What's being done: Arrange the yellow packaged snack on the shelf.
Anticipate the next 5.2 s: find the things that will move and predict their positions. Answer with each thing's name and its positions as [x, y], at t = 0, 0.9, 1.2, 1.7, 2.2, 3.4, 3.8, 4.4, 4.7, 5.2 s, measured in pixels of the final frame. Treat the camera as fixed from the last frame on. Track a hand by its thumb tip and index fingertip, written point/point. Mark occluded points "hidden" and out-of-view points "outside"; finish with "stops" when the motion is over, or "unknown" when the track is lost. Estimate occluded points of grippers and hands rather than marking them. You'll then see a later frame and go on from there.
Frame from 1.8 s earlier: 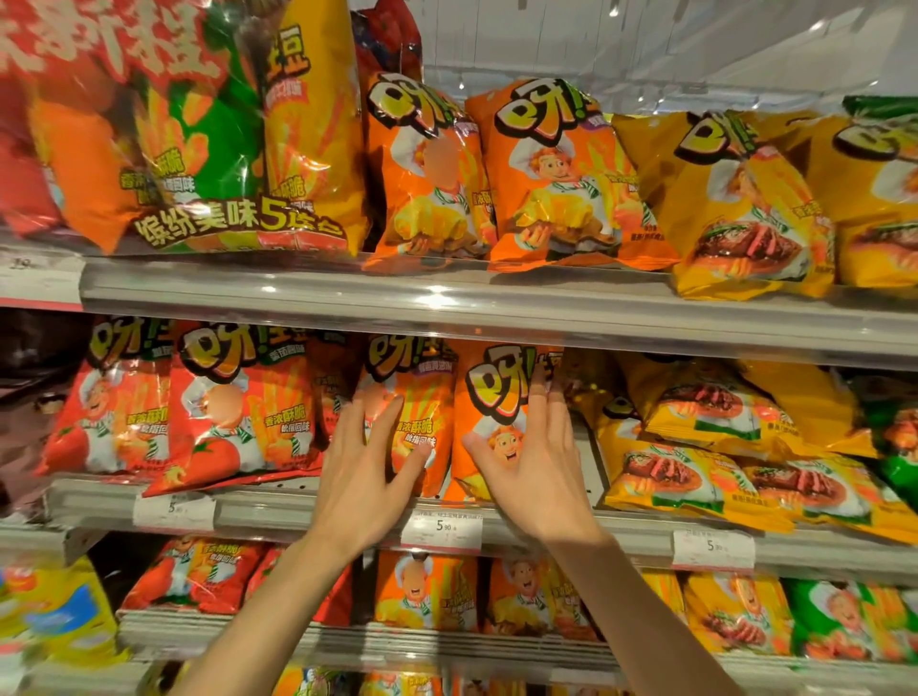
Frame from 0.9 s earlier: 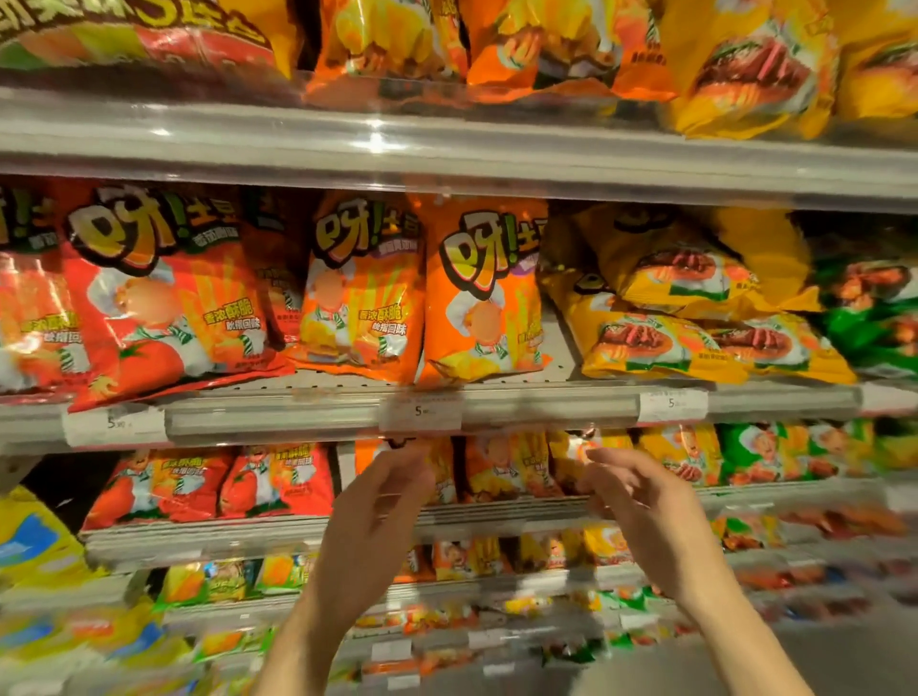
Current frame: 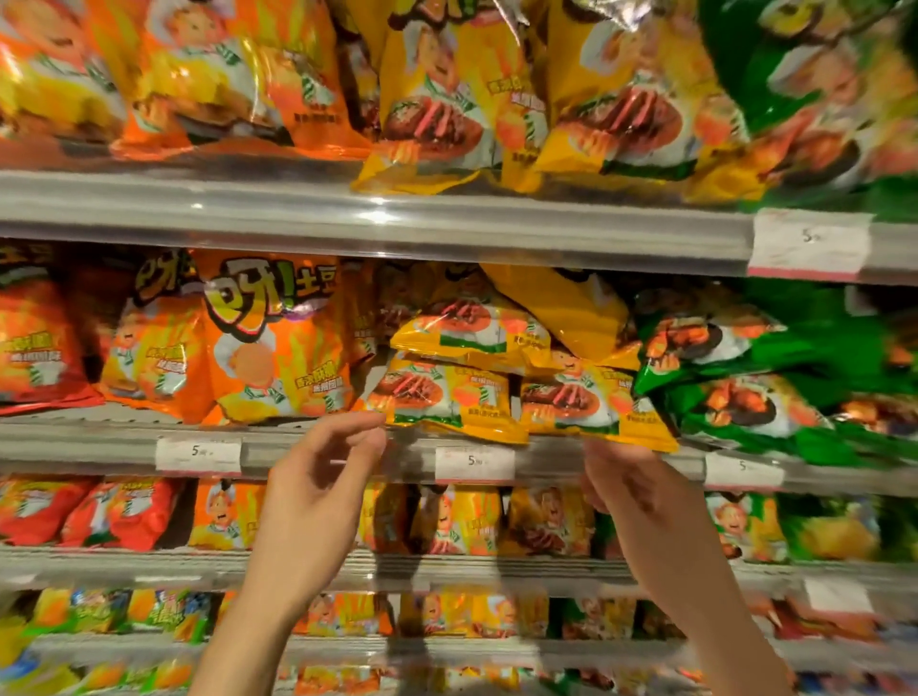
yellow snack bag: [466, 321] [470, 329] [432, 338] [432, 338] [425, 336] [421, 334] [417, 336] [412, 423] [388, 424] [247, 388]
yellow snack bag: [571, 313] [560, 307] [545, 307] [535, 323] [538, 329] [585, 325] [597, 321] stops
yellow snack bag: [442, 399] [442, 399] [442, 399] [442, 399] [442, 399] [442, 399] [442, 399] [432, 389] [427, 385] [419, 377]
left hand: [379, 433]/[391, 424] [455, 298]/[422, 302] [399, 316]/[378, 313] [415, 311]/[385, 309] [402, 308]/[368, 299] [397, 309]/[366, 296] [393, 313]/[364, 292] [374, 354]/[367, 335] [350, 353]/[355, 339] [212, 330]/[220, 347]
right hand: [595, 462]/[583, 454] [561, 330]/[610, 304] [537, 323]/[604, 300] [537, 351]/[574, 294] [532, 333]/[572, 290] [539, 323]/[564, 316] [534, 321]/[569, 308] [472, 373]/[504, 351] [443, 387]/[478, 347] [390, 340]/[467, 325]

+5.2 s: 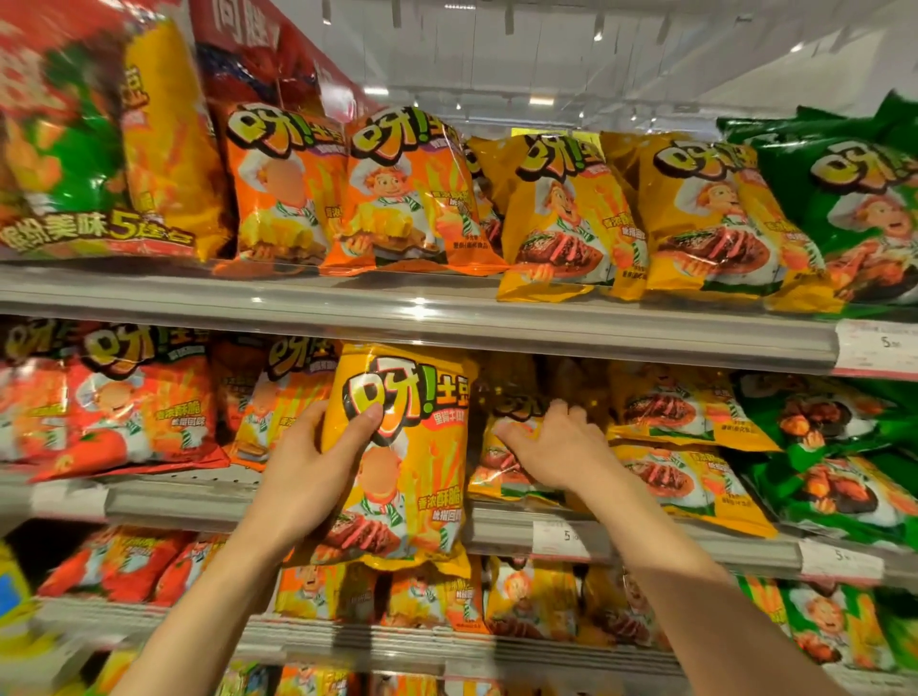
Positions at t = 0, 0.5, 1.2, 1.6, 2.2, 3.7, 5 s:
yellow snack bag: [397, 459] [382, 456] [401, 455] [402, 454] [479, 449] [530, 424] [530, 424]
yellow snack bag: [519, 452] [521, 432] [527, 415] [528, 408] [562, 394] hidden hidden
left hand: [373, 408]/[372, 422] [357, 406]/[351, 431] [375, 409]/[370, 434] [376, 410]/[372, 440] [459, 401]/[454, 425] [441, 498]/[438, 462] [672, 419]/[620, 397]
right hand: [496, 418]/[555, 405] [501, 419]/[550, 390] [507, 420]/[570, 403] [496, 410]/[559, 396] [501, 423]/[521, 403] [570, 526]/[579, 502] [798, 488]/[776, 471]

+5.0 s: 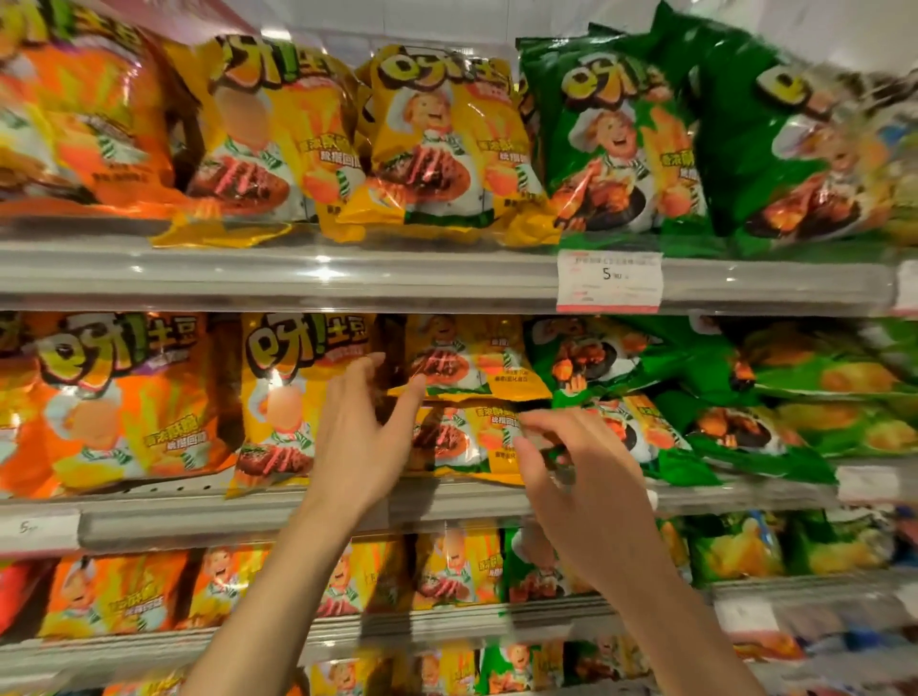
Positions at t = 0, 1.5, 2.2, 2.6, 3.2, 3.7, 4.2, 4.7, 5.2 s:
yellow snack bag: [468, 359] [424, 436] [296, 434] [283, 433] [280, 431] [281, 432] [288, 433] [406, 404] [413, 399]
yellow snack bag: [465, 441] hidden [438, 416] [459, 399] [424, 387] [435, 375] [429, 378] hidden hidden
left hand: [420, 375]/[386, 355] [391, 384]/[366, 356] [253, 408]/[220, 354] [231, 407]/[201, 355] [230, 403]/[204, 355] [233, 404]/[203, 352] [240, 409]/[212, 357] [303, 382]/[269, 344] [309, 418]/[260, 359]
right hand: [521, 438]/[520, 421] [464, 407]/[492, 367] [397, 385]/[467, 356] [420, 379]/[470, 367] [406, 362]/[443, 343] [411, 374]/[482, 335] [421, 349]/[462, 342] [410, 355]/[434, 341] [379, 418]/[453, 363]

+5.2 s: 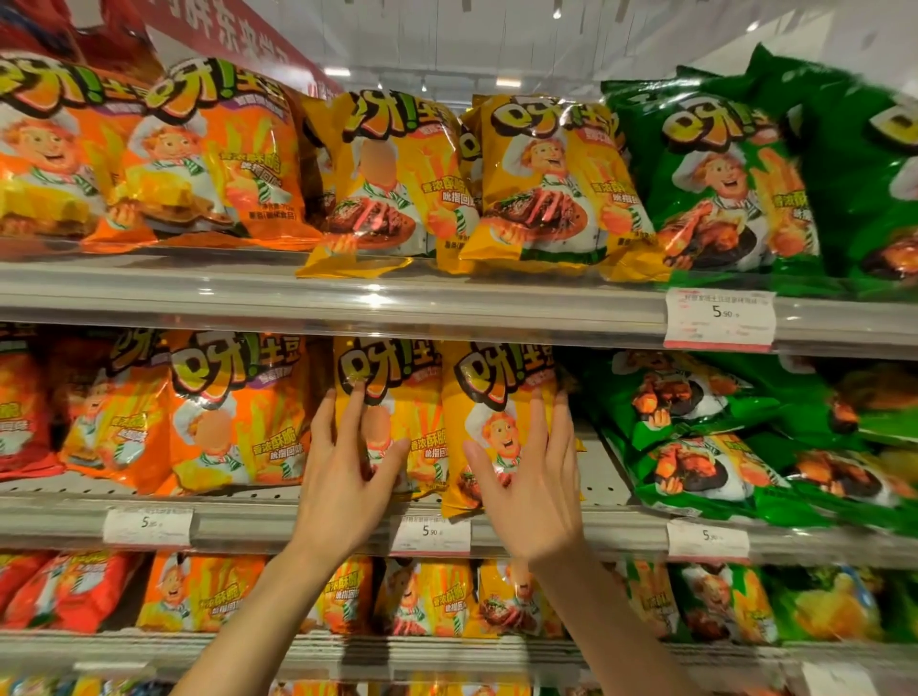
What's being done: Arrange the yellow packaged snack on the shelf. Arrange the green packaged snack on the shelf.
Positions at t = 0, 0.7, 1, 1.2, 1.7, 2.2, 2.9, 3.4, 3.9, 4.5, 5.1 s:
yellow snack bag: [499, 425] [517, 418] stops
green snack bag: [681, 393] [681, 393] [681, 393] [681, 393] [681, 393] [681, 393] [685, 393] [685, 394] [685, 395] [700, 405] [699, 434]
green snack bag: [792, 387] [792, 387] [792, 387] [792, 387] [792, 387] [792, 387] [779, 384] [752, 380] [780, 384] [815, 383] [828, 394]
left hand: [403, 438]/[359, 379] [365, 444]/[339, 397] [379, 529]/[383, 517] [395, 594]/[408, 582] [599, 577]/[597, 564] [670, 509]/[666, 500] [691, 372]/[615, 355] [691, 387]/[630, 355] [692, 387]/[637, 357] [716, 393]/[654, 355] [724, 395]/[639, 370]
right hand: [475, 442]/[539, 391] [520, 460]/[552, 422] [524, 559]/[522, 554] [581, 631]/[572, 616] [794, 596]/[778, 590] [864, 559]/[855, 555] [804, 418]/[831, 365] [777, 412]/[788, 356] [842, 422]/[843, 364] [826, 401]/[818, 393] [759, 405]/[745, 387]

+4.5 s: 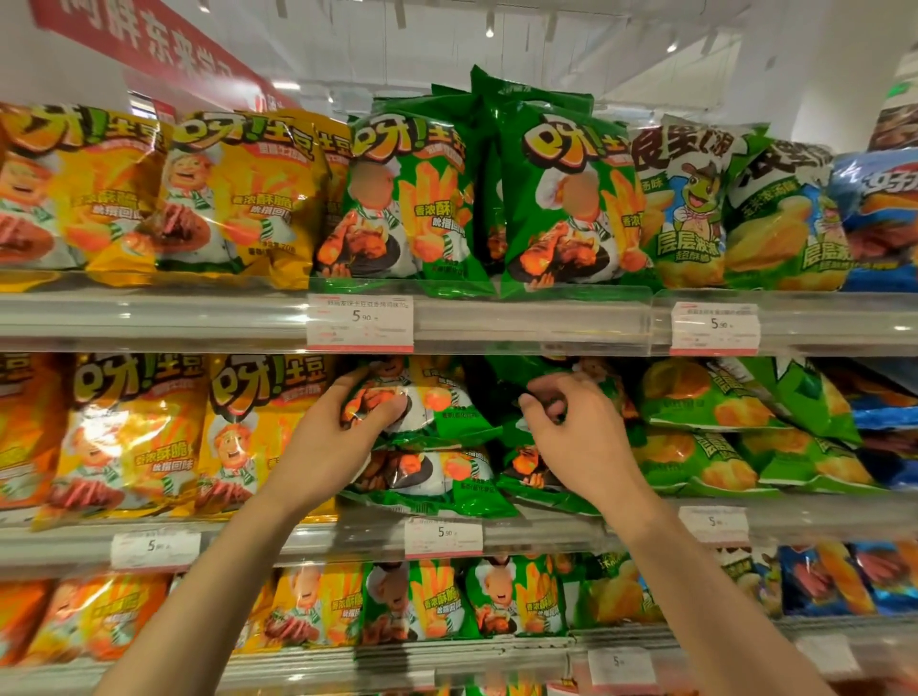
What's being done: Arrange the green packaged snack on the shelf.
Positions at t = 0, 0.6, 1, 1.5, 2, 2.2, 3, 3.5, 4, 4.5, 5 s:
green snack bag: [416, 406] [404, 434] [355, 461] [223, 473] [229, 470] [244, 473] [256, 472] [340, 462] [401, 431] [409, 429] [411, 426]
green snack bag: [427, 479] [419, 473] [413, 469] [406, 464] [397, 423] [403, 415] [417, 405] [425, 407] hidden hidden hidden
left hand: [400, 393]/[374, 359] [356, 396]/[336, 375] [326, 417]/[288, 377] [192, 445]/[171, 382] [194, 451]/[166, 398] [213, 453]/[178, 396] [225, 457]/[191, 397] [306, 445]/[269, 392] [286, 470]/[271, 426] [288, 472]/[270, 427] [268, 477]/[255, 432]
right hand: [523, 396]/[528, 389] [434, 404]/[472, 386] [400, 429]/[429, 394] [374, 420]/[452, 403] [380, 414]/[441, 379] [380, 422]/[447, 405] [402, 403]/[470, 392] [342, 429]/[372, 418] [415, 403]/[471, 377] [358, 453]/[427, 383] [385, 463]/[428, 401]

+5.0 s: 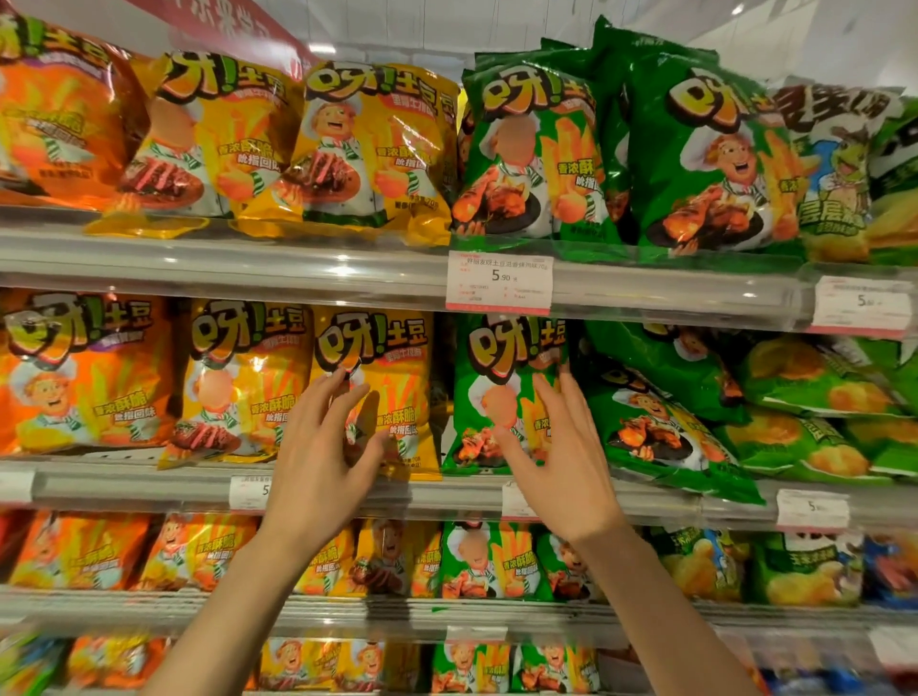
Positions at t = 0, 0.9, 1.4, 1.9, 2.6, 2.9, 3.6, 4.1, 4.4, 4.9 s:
green snack bag: [671, 362] [671, 362] [671, 362] [654, 358] [672, 383] [679, 394] [608, 421] [545, 427] stops
green snack bag: [664, 433] [664, 433] [664, 433] [664, 433] [664, 433] [664, 433] [692, 438] [634, 424] [633, 402] [624, 390]
left hand: [386, 433]/[367, 389] [578, 486]/[566, 463] [663, 428]/[647, 405] [608, 408]/[587, 380] [669, 351]/[599, 353] [682, 356]/[620, 347] [611, 384]/[547, 348] [537, 392]/[499, 340] [541, 394]/[506, 346] [542, 397]/[496, 351]
right hand: [500, 427]/[537, 369] [763, 515]/[751, 516] [734, 404]/[725, 387] [678, 394]/[698, 339] [729, 366]/[703, 358] [744, 351]/[719, 344] [676, 355]/[664, 367] [632, 398]/[662, 376] [661, 374]/[672, 342] [626, 379]/[677, 362]

